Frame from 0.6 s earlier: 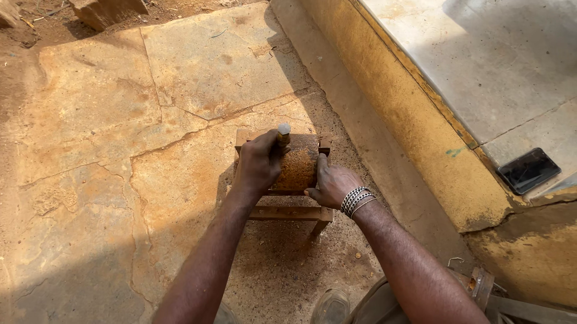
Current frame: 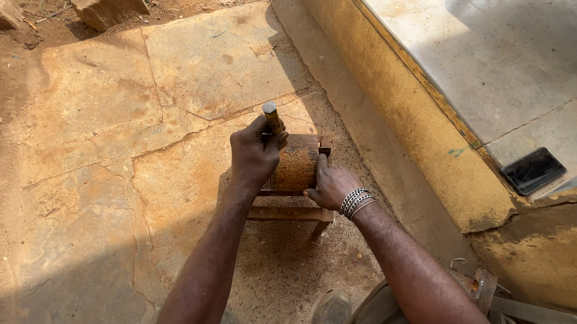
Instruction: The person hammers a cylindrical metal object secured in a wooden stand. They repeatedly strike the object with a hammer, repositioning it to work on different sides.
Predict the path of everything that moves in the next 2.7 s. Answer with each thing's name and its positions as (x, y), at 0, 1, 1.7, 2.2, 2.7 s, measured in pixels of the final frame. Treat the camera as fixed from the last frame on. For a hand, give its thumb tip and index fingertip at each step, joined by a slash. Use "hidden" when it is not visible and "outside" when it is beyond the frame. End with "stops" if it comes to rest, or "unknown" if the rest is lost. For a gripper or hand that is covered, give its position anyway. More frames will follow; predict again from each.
yellow metal chisel-like striking tool: (274, 121) (265, 119) (269, 126) stops
left hand: (281, 134)/(282, 127) (279, 135)/(270, 119) (275, 141)/(269, 126) (269, 141)/(266, 128) (279, 137)/(275, 126)

